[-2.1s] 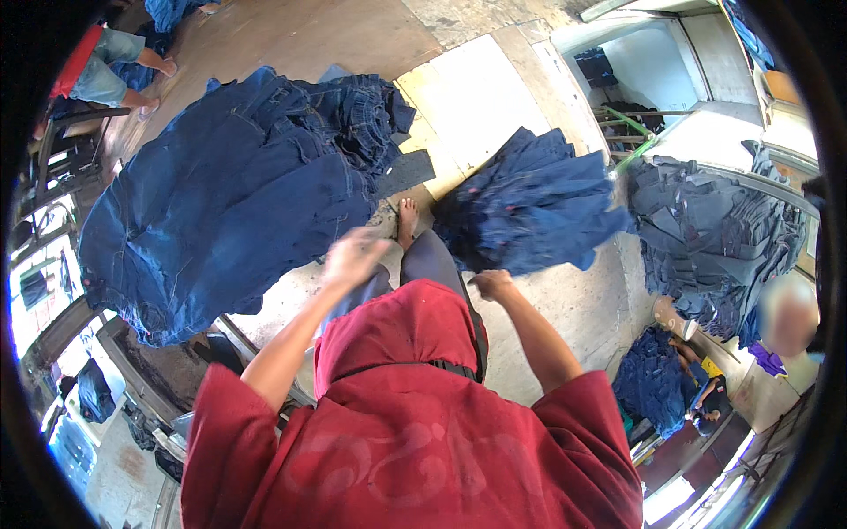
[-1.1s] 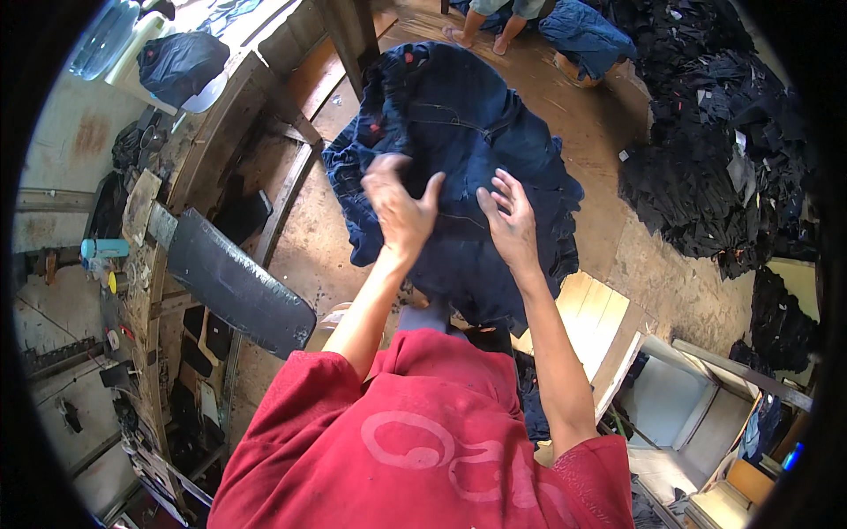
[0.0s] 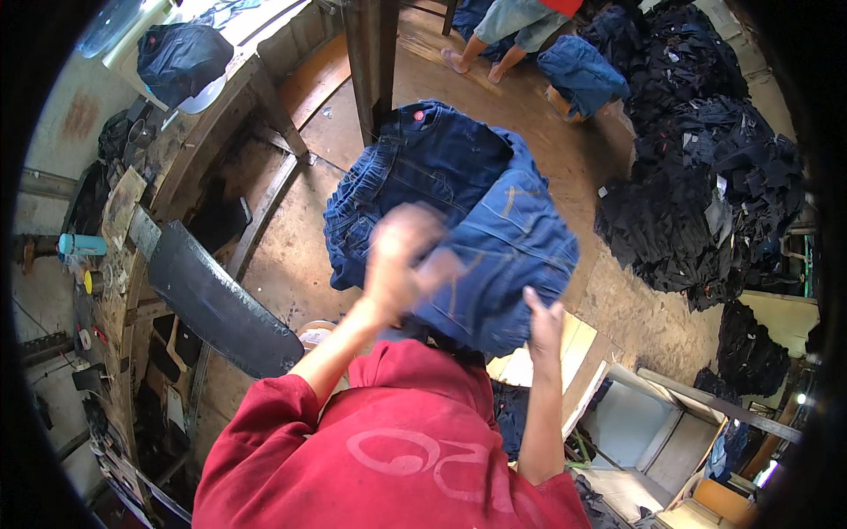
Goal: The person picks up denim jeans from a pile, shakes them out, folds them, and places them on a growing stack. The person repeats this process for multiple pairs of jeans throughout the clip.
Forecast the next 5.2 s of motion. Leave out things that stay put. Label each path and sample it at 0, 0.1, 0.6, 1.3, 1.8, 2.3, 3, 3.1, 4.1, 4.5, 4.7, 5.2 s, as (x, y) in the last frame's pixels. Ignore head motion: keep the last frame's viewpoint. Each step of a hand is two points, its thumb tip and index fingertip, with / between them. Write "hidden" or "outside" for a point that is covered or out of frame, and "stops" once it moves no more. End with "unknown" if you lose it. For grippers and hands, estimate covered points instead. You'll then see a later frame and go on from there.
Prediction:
bundle of blue jeans: (510, 264) (518, 272) (526, 257) (515, 285) (519, 268) (516, 288) (532, 288) (530, 294) (527, 283) (528, 282) (534, 279) (516, 273)
left hand: (449, 261)/(439, 240) (356, 202)/(325, 196) (469, 329)/(471, 303) (417, 230)/(393, 206) (486, 377)/(502, 355) (387, 185)/(382, 173) (421, 193)/(404, 173) (474, 266)/(496, 244) (462, 285)/(445, 256) (457, 269)/(451, 261) (472, 323)/(476, 295) (464, 178)/(453, 163)
right hand: (528, 286)/(529, 283) (563, 308)/(566, 302) (522, 307)/(527, 297) (532, 329)/(537, 320) (517, 321)/(524, 308) (520, 344)/(528, 331) (540, 346)/(552, 332) (543, 319)/(538, 315) (553, 326)/(539, 314) (552, 328)/(539, 317) (551, 331)/(538, 320) (545, 336)/(534, 326)

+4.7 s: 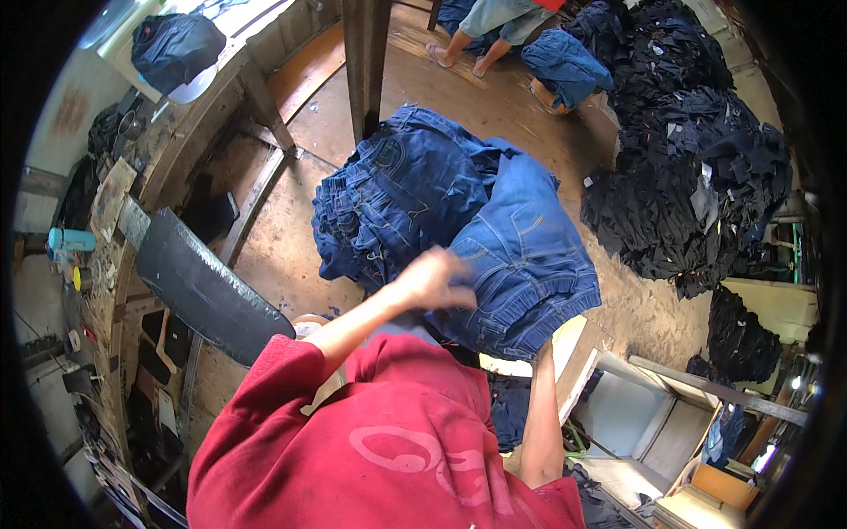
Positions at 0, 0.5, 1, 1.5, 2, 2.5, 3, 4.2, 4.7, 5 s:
bundle of blue jeans: (523, 264) (507, 260) (547, 308) (627, 464) (550, 461) (509, 417) stops
pair of blue jeans: hidden hidden hidden hidden hidden (435, 265) (411, 227) (557, 279) hidden hidden
bundle of blue jeans: hidden hidden hidden hidden hidden hidden hidden (490, 268) (512, 299) (509, 292)
left hand: (465, 302)/(468, 274) (452, 160)/(442, 146) (564, 386)/(585, 361) (669, 464)/(646, 456) (542, 425)/(525, 428) (372, 261)/(359, 250) (354, 167)/(326, 173) (468, 330)/(486, 315) (407, 247)/(402, 230) (469, 324)/(469, 303)
right hand: (543, 312)/(530, 302) (537, 318)/(525, 310) (574, 360)/(574, 347) (651, 497)/(671, 478) (519, 474)/(547, 464) (470, 413)/(472, 405) (489, 321)/(491, 309) (508, 291)/(514, 282) (533, 336)/(538, 327) (512, 318)/(516, 312)

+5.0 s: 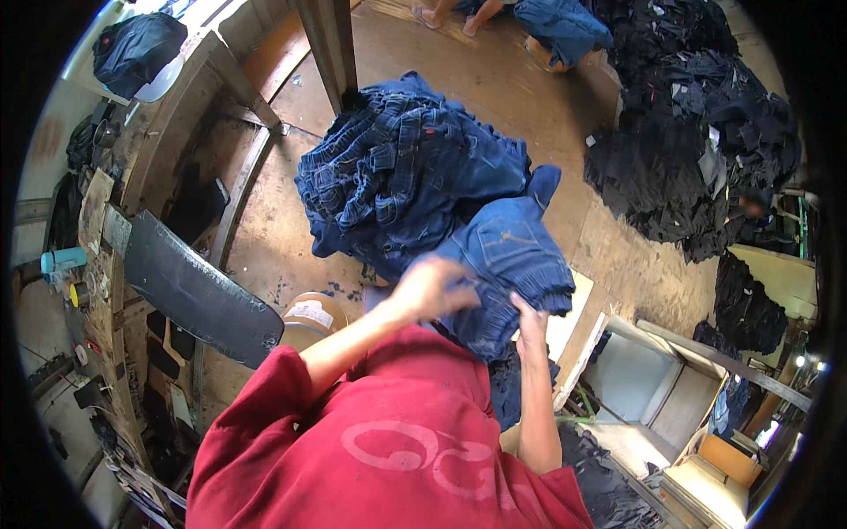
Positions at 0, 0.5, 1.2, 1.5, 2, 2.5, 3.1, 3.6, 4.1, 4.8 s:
bundle of blue jeans: (510, 264) (572, 308) (542, 312) (527, 302) (505, 255) (503, 242) (472, 223) (469, 219) (482, 241) (489, 250)
left hand: (467, 302)/(466, 279) (421, 264)/(422, 242) (372, 223)/(368, 222) (383, 212)/(373, 201) (370, 209)/(320, 196) (484, 304)/(487, 287) (453, 305)/(468, 285) (448, 278)/(449, 270) (359, 203)/(319, 193) (374, 177)/(352, 153)
right hand: (514, 291)/(519, 284) (599, 339)/(614, 323) (576, 328)/(582, 324) (551, 311)/(561, 301) (521, 289)/(518, 278) (489, 283)/(505, 267) (471, 265)/(479, 265) (491, 262)/(490, 261) (516, 270)/(511, 266) (517, 268)/(509, 265)

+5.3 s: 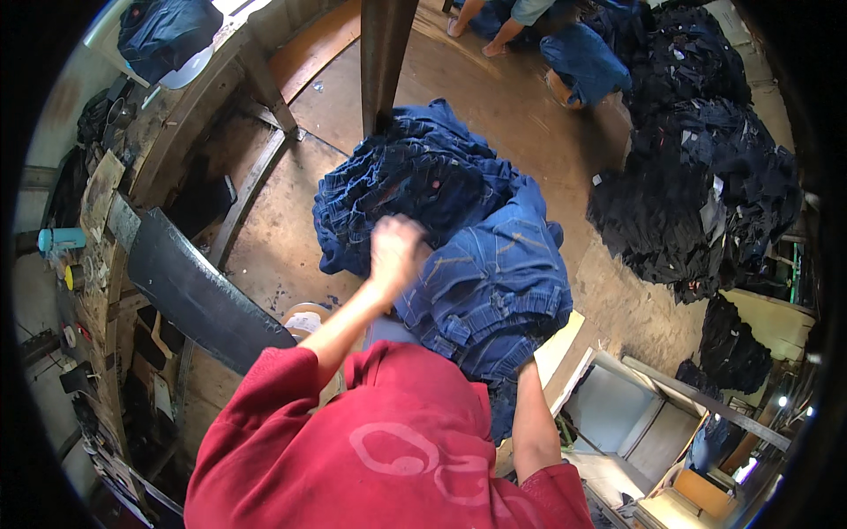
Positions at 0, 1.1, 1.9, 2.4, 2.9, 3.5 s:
bundle of blue jeans: (492, 288) (623, 442) (522, 429) (500, 402) stops
left hand: (424, 250)/(419, 234) (631, 465)/(616, 466) (441, 391)/(433, 379) (327, 278)/(319, 270) (435, 285)/(432, 280) (440, 294)/(445, 274)
right hand: (515, 316)/(508, 311) (641, 489)/(654, 480) (474, 426)/(496, 417) (475, 403)/(477, 397) (483, 320)/(487, 305) (493, 305)/(493, 295)

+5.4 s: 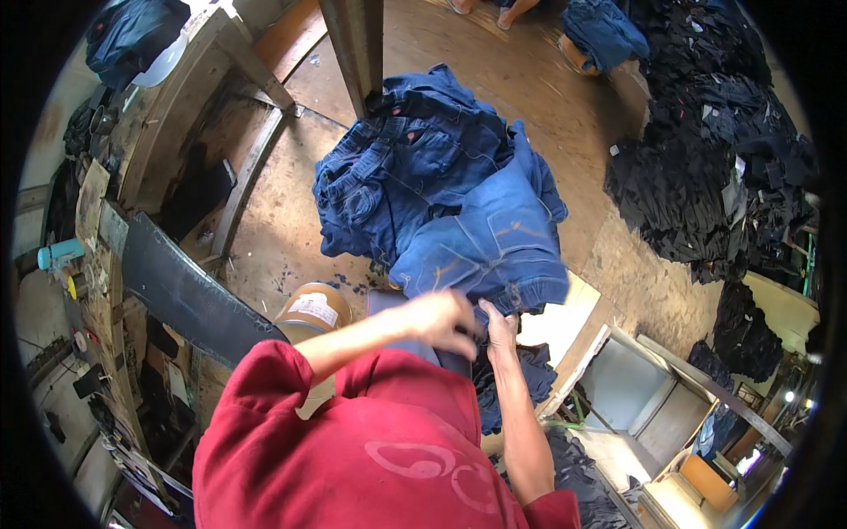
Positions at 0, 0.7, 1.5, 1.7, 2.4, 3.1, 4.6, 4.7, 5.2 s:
bundle of blue jeans: (490, 245) (488, 269) (484, 255) (484, 247) (500, 261) (496, 267) (634, 463) (622, 478) (522, 404)
left hand: (469, 300)/(467, 288) (355, 213)/(331, 215) (360, 175)/(352, 171) (447, 322)/(455, 306) (439, 270)/(440, 253) (417, 243)/(427, 232) (606, 519)/(644, 494) (595, 523)/(629, 501) (446, 400)/(447, 386)
right hand: (482, 306)/(489, 296) (487, 291)/(495, 294) (481, 301)/(486, 296) (502, 300)/(499, 292) (515, 309)/(501, 303) (512, 314)/(499, 309) outside/(650, 520) outside/(644, 526) (480, 420)/(500, 412)

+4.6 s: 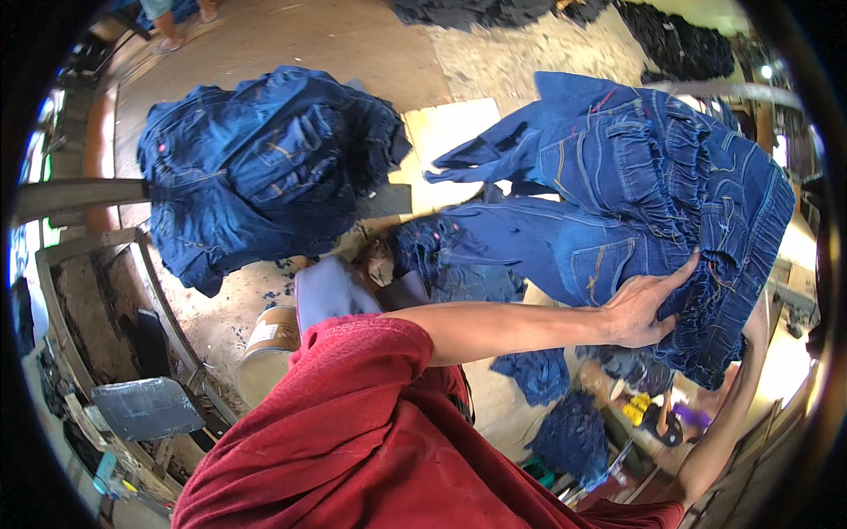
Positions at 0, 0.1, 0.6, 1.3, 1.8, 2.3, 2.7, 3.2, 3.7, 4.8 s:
bundle of blue jeans: (648, 212) (652, 242) (484, 252) (467, 226) stops
pair of blue jeans: (232, 185) (232, 185) (232, 185) (231, 179) (200, 176) (404, 168) (427, 111) (522, 276) stops
bundle of dark blue jeans: hidden hidden hidden hidden hidden hidden hidden (136, 265) (190, 169) (195, 174)
left hand: (660, 318)/(685, 243) (653, 332)/(676, 268) (385, 315)/(378, 302) (195, 263)/(190, 266) (216, 204)/(214, 196) (188, 255)/(170, 253) (232, 184)/(224, 176) (70, 327)/(89, 315) (170, 189)/(169, 195) (189, 194)/(176, 192)
right hand: (727, 296)/(734, 269) (724, 312)/(735, 282) (451, 303)/(465, 278) (440, 246)/(440, 238) (281, 188)/(288, 176) (420, 137)/(432, 131) (399, 101)/(409, 100) (324, 115)/(330, 120) (212, 187)/(217, 178) (312, 149)/(324, 149)

